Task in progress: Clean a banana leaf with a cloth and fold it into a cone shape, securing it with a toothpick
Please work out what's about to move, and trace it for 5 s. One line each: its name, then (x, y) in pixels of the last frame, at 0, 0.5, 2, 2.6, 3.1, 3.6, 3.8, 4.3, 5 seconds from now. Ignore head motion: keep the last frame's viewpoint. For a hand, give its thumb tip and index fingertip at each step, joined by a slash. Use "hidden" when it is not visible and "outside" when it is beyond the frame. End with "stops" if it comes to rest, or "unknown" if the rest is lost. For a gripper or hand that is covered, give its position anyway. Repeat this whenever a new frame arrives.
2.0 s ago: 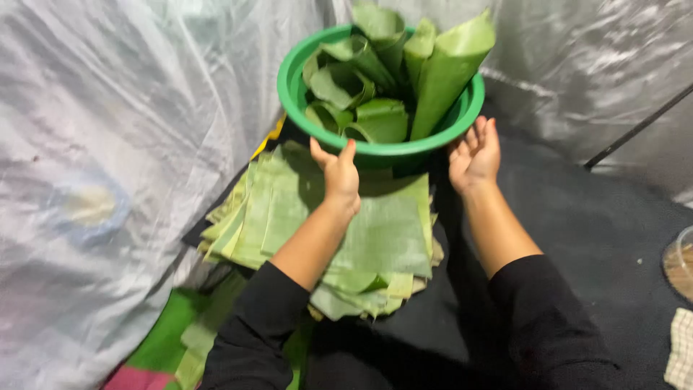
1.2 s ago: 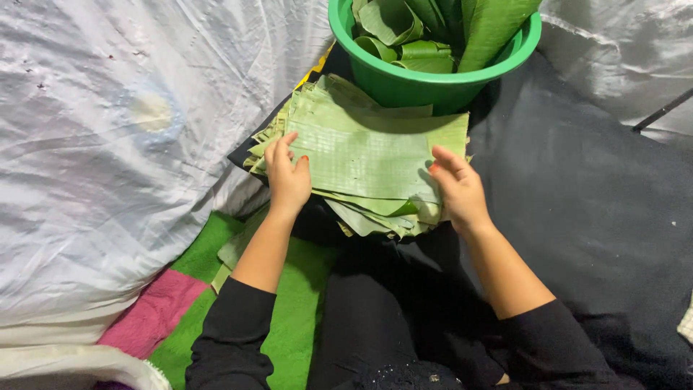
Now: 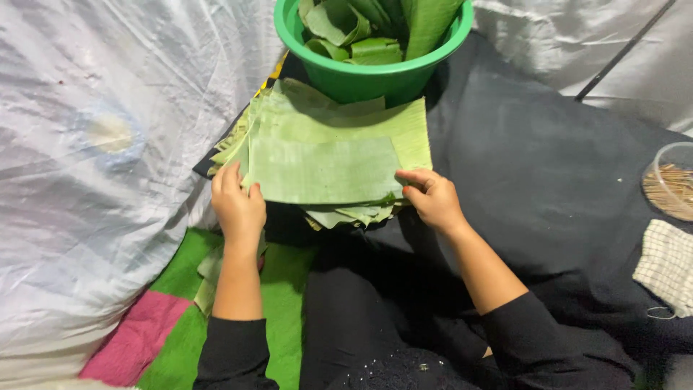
small rectangular banana leaf: (323, 170) (327, 173) (513, 187) (548, 199) (548, 201) stops
white checkered cloth: (667, 265) (667, 265) (667, 265) (665, 272) (669, 277) (683, 252) (547, 214) (583, 218) (573, 217)
left hand: (258, 188)/(240, 166) (270, 190)/(249, 180) (441, 182)/(442, 177) (480, 189)/(477, 180) (477, 187)/(479, 172) (479, 196)/(484, 183) (478, 197)/(486, 185) (476, 201)/(484, 190) (483, 199)/(481, 178)
right hand: (406, 194)/(397, 175) (406, 200)/(396, 180) (604, 240)/(606, 216) (651, 250)/(666, 238) (653, 261)/(670, 248) outside (559, 206)/(567, 190) (561, 212)/(570, 192) (551, 204)/(559, 189)

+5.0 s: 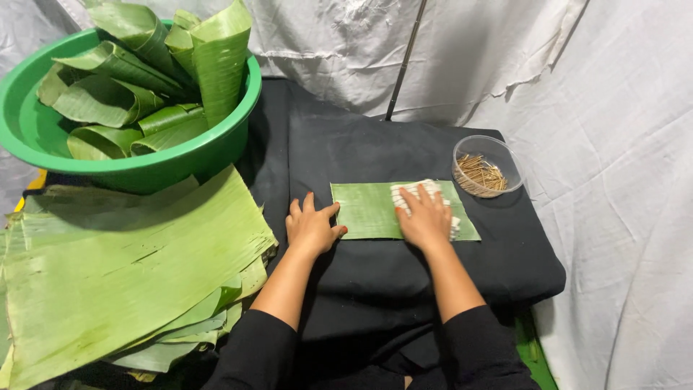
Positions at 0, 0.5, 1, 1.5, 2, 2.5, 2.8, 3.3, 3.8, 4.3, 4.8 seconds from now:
white checkered cloth: (422, 207) (416, 202) (422, 208) (393, 201) (443, 205) (389, 205) (433, 202) (417, 207) (434, 205) (424, 204) (422, 204)
right hand: (400, 209)/(402, 193) (396, 205)/(394, 187) (399, 210)/(401, 192) (373, 208)/(371, 189) (421, 206)/(423, 189) (367, 211)/(365, 192) (411, 205)/(414, 187) (393, 208)/(395, 191) (413, 205)/(417, 188) (399, 204)/(403, 184) (399, 206)/(403, 185)

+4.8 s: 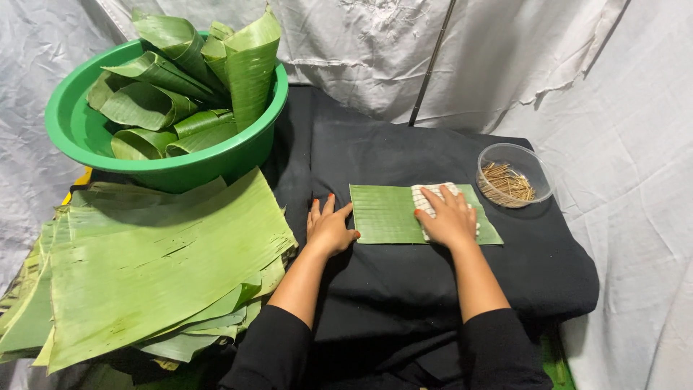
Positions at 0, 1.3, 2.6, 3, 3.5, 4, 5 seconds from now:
white checkered cloth: (443, 210) (467, 219) (453, 216) (423, 205) (441, 215) (464, 224) (421, 229)
right hand: (418, 211)/(423, 191) (444, 220)/(445, 202) (430, 215)/(432, 198) (404, 206)/(402, 189) (416, 216)/(419, 197) (441, 226)/(445, 204) (481, 236)/(478, 217)

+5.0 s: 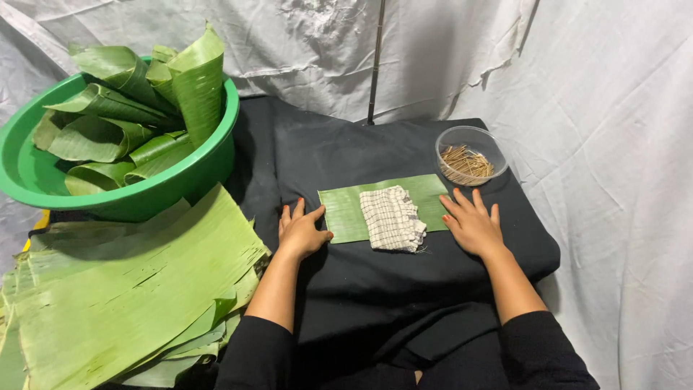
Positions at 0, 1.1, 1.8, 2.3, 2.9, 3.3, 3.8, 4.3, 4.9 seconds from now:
white checkered cloth: (391, 219) (378, 215) (345, 213) (363, 209) (365, 207) (351, 205) (339, 203) (352, 209) (374, 211)
left hand: (331, 235)/(322, 209) (417, 224)/(403, 203) (386, 217)/(371, 200) (399, 211)/(387, 195) (405, 213)/(394, 194) (389, 208)/(376, 190) (381, 202)/(365, 187) (391, 213)/(377, 195) (412, 216)/(400, 198)

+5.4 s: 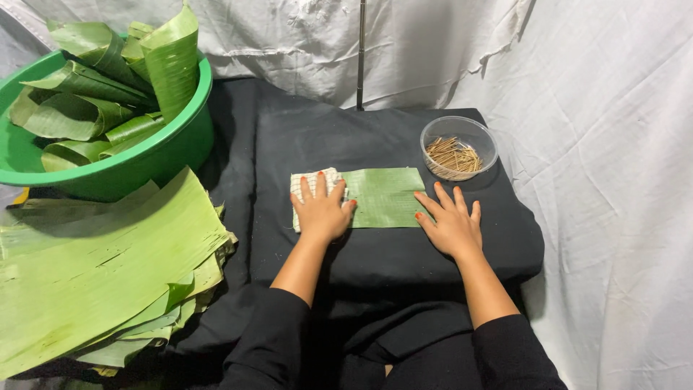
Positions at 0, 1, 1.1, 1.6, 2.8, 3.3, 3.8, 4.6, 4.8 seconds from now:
white checkered cloth: (318, 198) (313, 192) (314, 194) (355, 206) (347, 199) (309, 197) (245, 183) (245, 197) (245, 197)
left hand: (352, 201)/(341, 184) (346, 192)/(337, 178) (347, 190)/(339, 176) (389, 217)/(383, 199) (378, 207)/(371, 189) (329, 198)/(334, 187) (265, 184)/(264, 169) (317, 225)/(315, 204) (316, 231)/(317, 215)

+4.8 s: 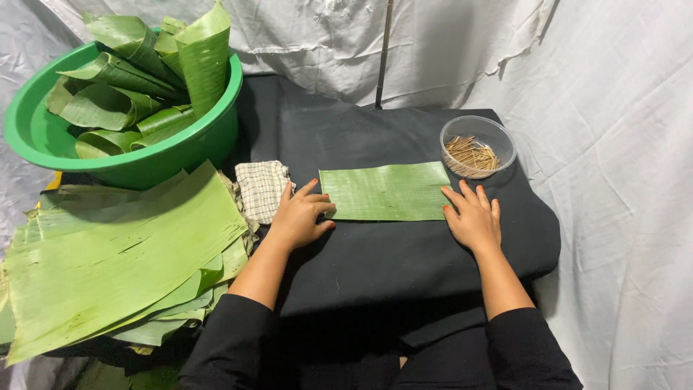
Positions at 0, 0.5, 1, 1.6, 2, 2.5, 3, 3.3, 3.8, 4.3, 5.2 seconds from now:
small rectangular banana leaf: (386, 193) (384, 191) (379, 188) (395, 201) (381, 194) (376, 201) stops
white checkered cloth: (263, 191) (263, 191) (263, 191) (263, 191) (263, 191) (263, 191) (263, 191) (268, 188) (274, 191) (359, 178) (364, 198)
left hand: (331, 224)/(332, 208) (322, 212)/(328, 208) (314, 202)/(320, 197) (315, 183)/(322, 179) (310, 179)/(312, 178) (314, 197)/(308, 172) (311, 189)/(312, 171) (268, 174)/(267, 164) (266, 182)/(261, 151) (347, 172)/(330, 148) (398, 213)/(388, 191)
right hand: (448, 207)/(443, 190) (438, 213)/(442, 192) (455, 208)/(451, 201) (487, 187)/(487, 189) (453, 160)/(456, 158) (435, 173)/(436, 168) (438, 190)/(442, 160) (431, 202)/(429, 190) stops

